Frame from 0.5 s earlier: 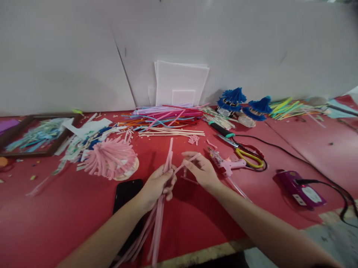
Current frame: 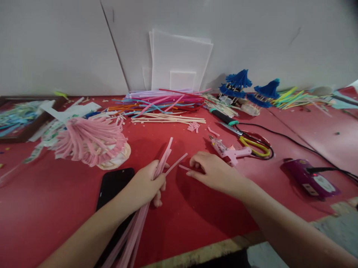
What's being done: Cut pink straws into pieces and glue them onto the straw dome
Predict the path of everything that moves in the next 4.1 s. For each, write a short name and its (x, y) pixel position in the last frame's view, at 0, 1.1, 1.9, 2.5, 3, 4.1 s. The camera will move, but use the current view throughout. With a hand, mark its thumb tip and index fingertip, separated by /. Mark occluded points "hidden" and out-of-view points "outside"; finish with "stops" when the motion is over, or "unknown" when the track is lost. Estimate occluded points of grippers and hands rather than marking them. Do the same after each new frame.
bundle of long pink straws: (143, 208) (148, 199) (150, 198) (154, 204) (154, 203) (156, 206)
short pink straw piece: (186, 169) (187, 163) (188, 163) (184, 177) stops
left hand: (167, 180)/(168, 170) (179, 170)/(177, 179) (179, 170)/(176, 179) (179, 173)/(181, 177) (181, 173)/(178, 181) (184, 176)/(184, 184)
right hand: (190, 172)/(193, 170) (192, 161)/(197, 143) (190, 160)/(192, 142) (190, 155)/(189, 145) (186, 159)/(189, 153) (179, 169)/(175, 169)

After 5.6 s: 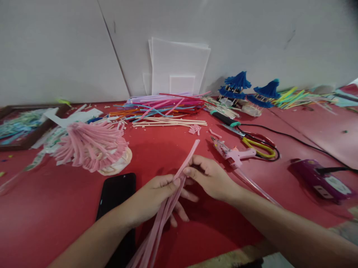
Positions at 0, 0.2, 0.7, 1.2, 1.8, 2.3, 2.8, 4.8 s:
bundle of long pink straws: (166, 207) (169, 207) (169, 210) (159, 218) (158, 218) (154, 218) (151, 213) (149, 212)
left hand: (186, 180)/(193, 186) (186, 184)/(193, 188) (188, 195)/(197, 203) (181, 173)/(185, 186) (187, 176)/(182, 184) (181, 168)/(175, 182) (170, 161)/(170, 176) (164, 160)/(168, 173)
right hand: (183, 168)/(182, 173) (198, 147)/(199, 156) (199, 152)/(196, 137) (185, 168)/(177, 160) (188, 164)/(179, 158) (175, 187)/(168, 156) (253, 154)/(239, 150) unknown

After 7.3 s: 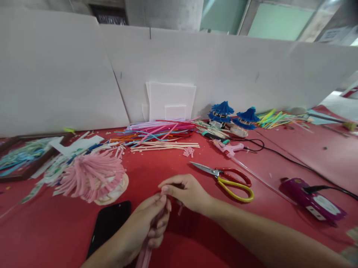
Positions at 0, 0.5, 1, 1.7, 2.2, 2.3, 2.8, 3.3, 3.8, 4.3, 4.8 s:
bundle of long pink straws: (149, 242) (152, 231) (150, 240) (147, 246) (148, 248) (148, 250) (150, 242) (149, 243) (147, 252) (146, 259) (138, 265)
left hand: (169, 193)/(168, 209) (168, 194)/(167, 210) (171, 198)/(167, 216) (169, 198)/(171, 210) (172, 196)/(169, 211) (172, 195)/(170, 210) (167, 193)/(165, 210) (171, 194)/(167, 214) (172, 195)/(170, 216) (175, 199)/(171, 218) (167, 202)/(169, 208)
right hand: (160, 187)/(156, 188) (168, 196)/(155, 187) (166, 194)/(162, 194) (170, 195)/(166, 200) (169, 195)/(165, 193) (170, 196)/(164, 193) (171, 199)/(158, 190) (166, 192)/(164, 195) (172, 193)/(165, 190) (168, 196)/(173, 203) (175, 186)/(177, 189)

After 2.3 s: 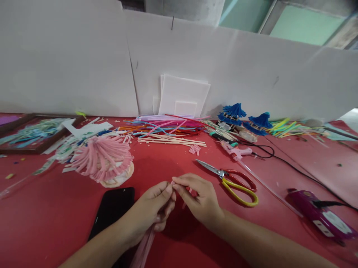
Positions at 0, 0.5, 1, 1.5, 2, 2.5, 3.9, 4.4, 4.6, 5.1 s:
bundle of long pink straws: (151, 231) (153, 224) (152, 225) (151, 232) (148, 239) (139, 243) (181, 149) (159, 145) (148, 148) (155, 149)
left hand: (179, 183)/(173, 199) (174, 181)/(168, 198) (176, 183)/(170, 203) (179, 184)/(173, 204) (180, 188)/(174, 206) (171, 191)/(172, 197) (168, 175)/(168, 168) (171, 179)/(169, 172) (167, 174)/(165, 168) (169, 177)/(168, 167)
right hand: (176, 185)/(169, 181) (176, 188)/(164, 178) (171, 181)/(168, 184) (178, 183)/(171, 178) (174, 184)/(178, 192) (180, 177)/(181, 180) (181, 175)/(176, 180) (169, 193)/(166, 195) (170, 205)/(167, 190) (170, 203)/(167, 194)

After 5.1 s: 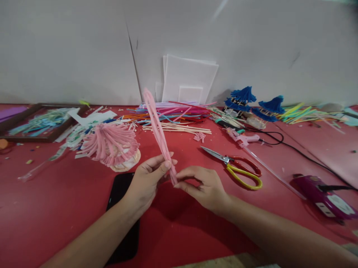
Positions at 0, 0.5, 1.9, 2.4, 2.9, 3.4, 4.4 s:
bundle of long pink straws: (159, 136) (162, 126) (152, 132) (158, 139) (161, 139) (148, 131) (164, 139)
left hand: (174, 162)/(172, 154) (179, 167)/(177, 160) (175, 162)/(172, 150) (177, 164)/(174, 151) (179, 166)/(178, 152) (178, 166)/(168, 161) (179, 168)/(173, 154)
right hand: (176, 185)/(172, 178) (176, 176)/(181, 181) (179, 173)/(180, 175) (176, 187)/(176, 183) (176, 185)/(177, 183) (176, 180)/(181, 178) (172, 179)/(178, 196)

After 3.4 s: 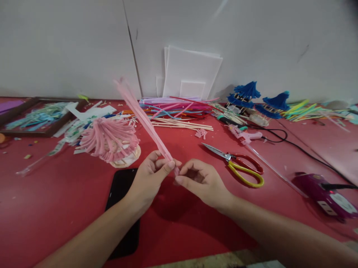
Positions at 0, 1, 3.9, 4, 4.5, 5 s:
bundle of long pink straws: (148, 127) (164, 135) (194, 161) (195, 160) (181, 141) (166, 132)
scissors with yellow and red handles: (230, 159) (230, 159) (236, 194) (236, 194) (243, 182) (238, 173)
bunch of short pink straw pieces: hidden hidden hidden hidden (184, 187) (182, 179)
left hand: (179, 163)/(169, 157) (180, 165)/(174, 151) (196, 206)/(199, 169) (196, 206)/(199, 169) (192, 190)/(187, 155) (188, 180)/(179, 146)
right hand: (177, 177)/(182, 175) (172, 176)/(179, 192) (224, 202)/(240, 200) (223, 202)/(239, 201) (228, 187)/(246, 188) unknown

